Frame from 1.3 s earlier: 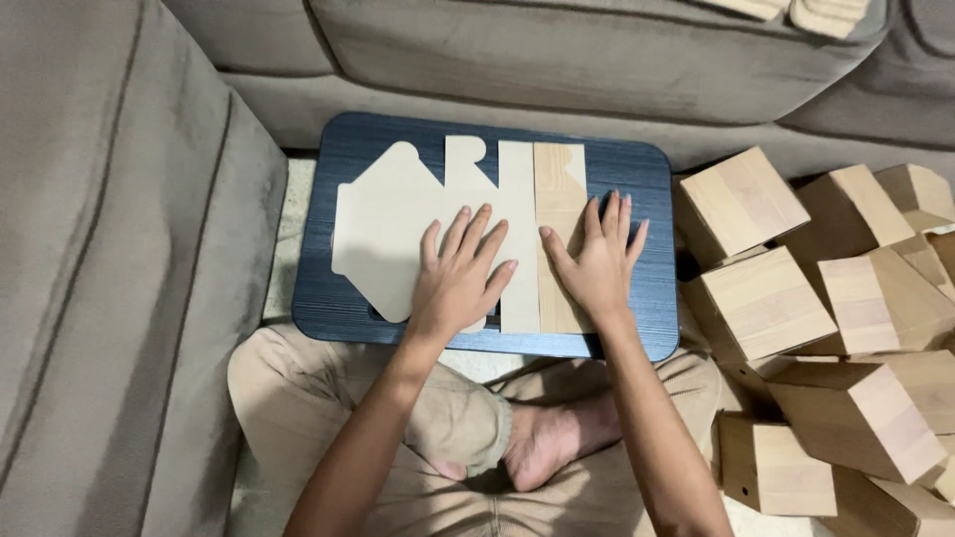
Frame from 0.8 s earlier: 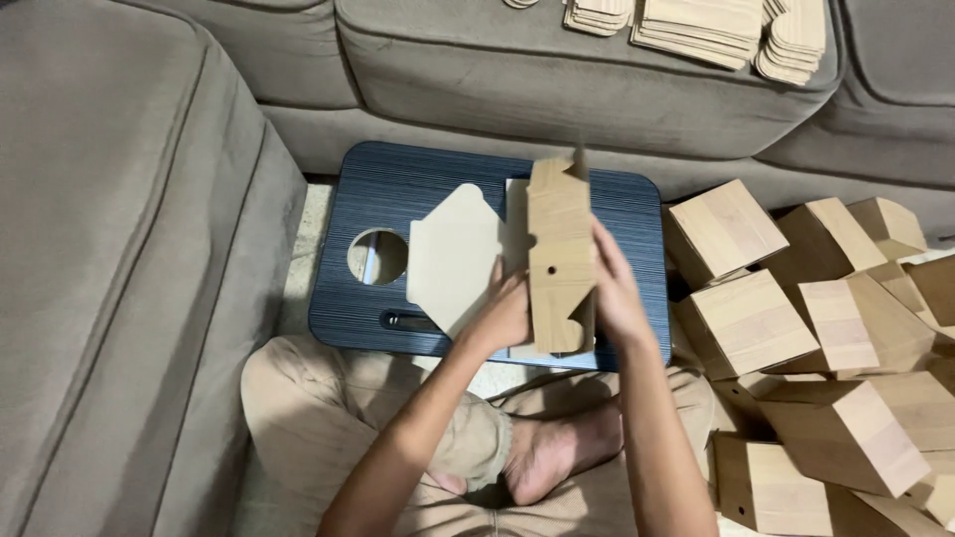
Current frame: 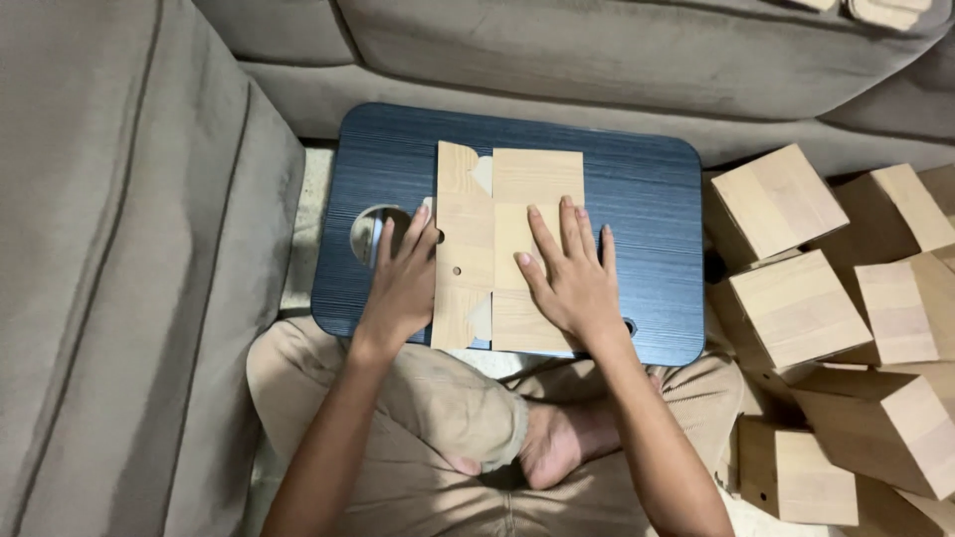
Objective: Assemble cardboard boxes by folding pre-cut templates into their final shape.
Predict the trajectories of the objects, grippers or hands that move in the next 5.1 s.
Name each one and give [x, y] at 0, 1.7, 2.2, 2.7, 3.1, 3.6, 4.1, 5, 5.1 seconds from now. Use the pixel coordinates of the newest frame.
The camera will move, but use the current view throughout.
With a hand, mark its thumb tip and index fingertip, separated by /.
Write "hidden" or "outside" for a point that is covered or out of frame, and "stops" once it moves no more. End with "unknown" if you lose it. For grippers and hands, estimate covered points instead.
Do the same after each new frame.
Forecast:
pre-cut cardboard box template: [504, 249] [472, 245] [472, 242] [472, 243] [475, 236] [457, 231] [455, 232] [465, 224] [464, 224]
right hand: [518, 256]/[529, 213] [526, 235]/[545, 194] [527, 232]/[549, 191] [533, 232]/[551, 191] [545, 239]/[551, 197] [528, 252]/[540, 207] [531, 251]/[542, 206] [538, 244]/[549, 202] [537, 245]/[549, 200]

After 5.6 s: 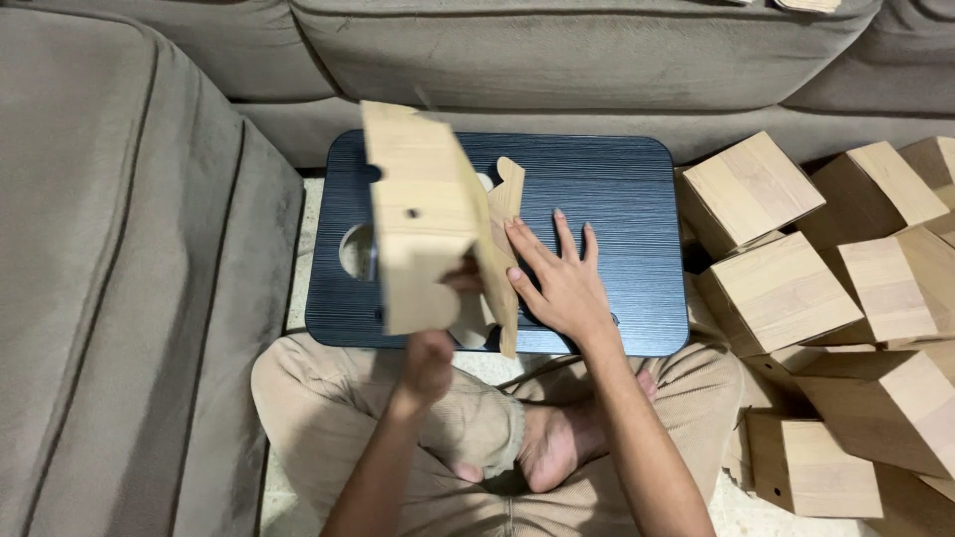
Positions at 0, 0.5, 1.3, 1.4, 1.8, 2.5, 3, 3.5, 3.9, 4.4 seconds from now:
pre-cut cardboard box template: [445, 227] [501, 237] [428, 232] [428, 233] [420, 237] [417, 235] [419, 239] [453, 256] [471, 245] [467, 243]
left hand: [432, 326]/[457, 322] [504, 306]/[500, 255] [530, 265]/[534, 244] [534, 284]/[537, 260] [535, 306]/[535, 268] [532, 308]/[534, 299] [532, 316]/[533, 300] [484, 360]/[485, 302] [499, 283]/[486, 229] [498, 281]/[531, 255]
right hand: [509, 269]/[505, 225] [607, 282]/[634, 223] [549, 259]/[571, 196] [547, 259]/[566, 198] [560, 227]/[582, 173] [538, 214]/[536, 192] [533, 235]/[517, 197] [572, 205]/[578, 177] [573, 187]/[564, 158] [553, 163]/[550, 151]

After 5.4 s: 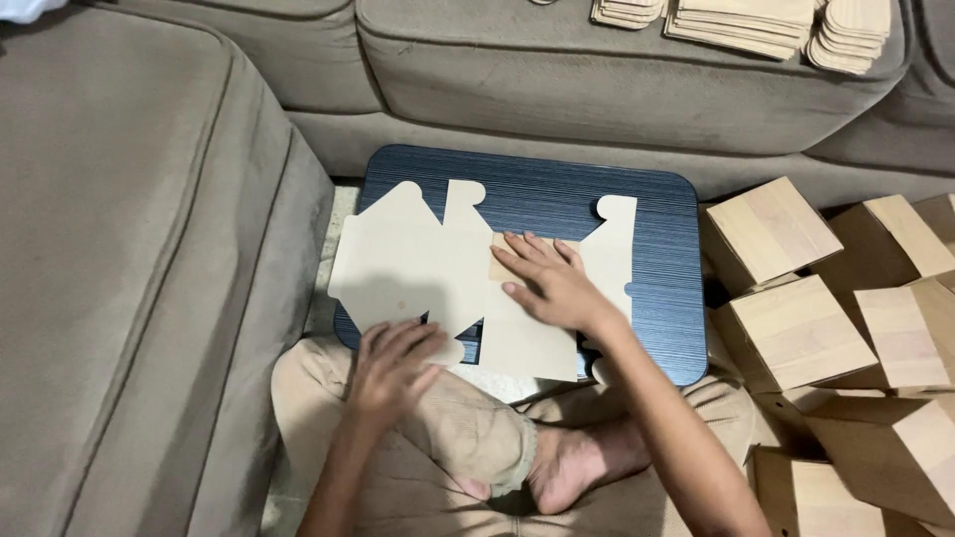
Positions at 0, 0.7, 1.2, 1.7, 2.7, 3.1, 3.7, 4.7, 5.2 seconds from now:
pre-cut cardboard box template: [483, 279] [535, 266] [536, 262] [541, 258] [567, 272] [565, 270] [573, 272] [534, 344] [536, 331]
left hand: [445, 366]/[446, 340] [521, 284]/[508, 262] [529, 298]/[520, 249] [498, 316]/[495, 312] [500, 292]/[490, 250] [501, 294]/[491, 245] [455, 250]/[461, 261] [463, 243]/[460, 199] [480, 221]/[494, 202]
right hand: [505, 285]/[495, 247] [544, 207]/[553, 191] [563, 175]/[549, 185] [509, 230]/[507, 203] [556, 209]/[576, 147] [544, 205]/[538, 178] [536, 167]/[531, 183] [555, 218]/[553, 188] [518, 214]/[510, 190]

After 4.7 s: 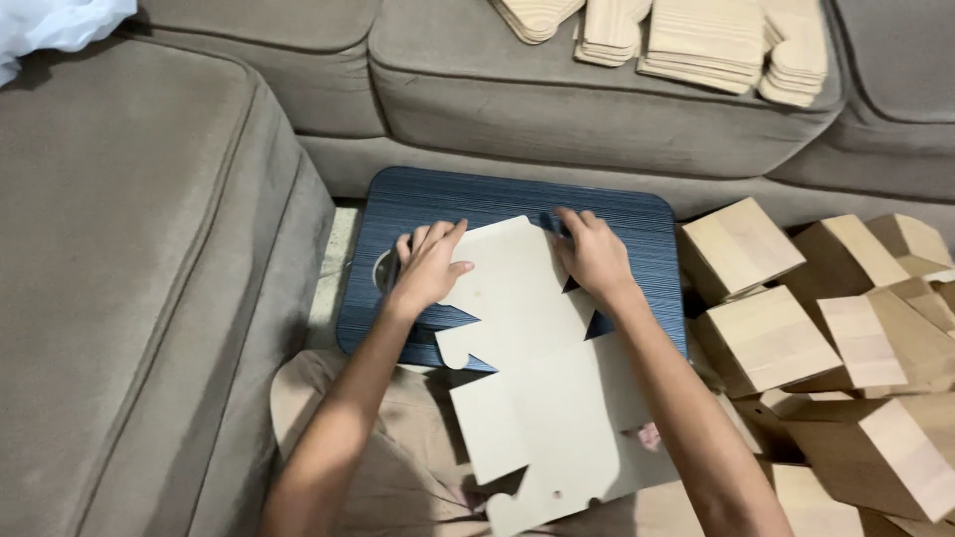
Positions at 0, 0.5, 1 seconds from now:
left hand: [471, 266]/[467, 225] [486, 245]/[500, 228] [487, 251]/[500, 231]
right hand: [558, 243]/[556, 215] [524, 239]/[516, 216] [534, 243]/[525, 210]

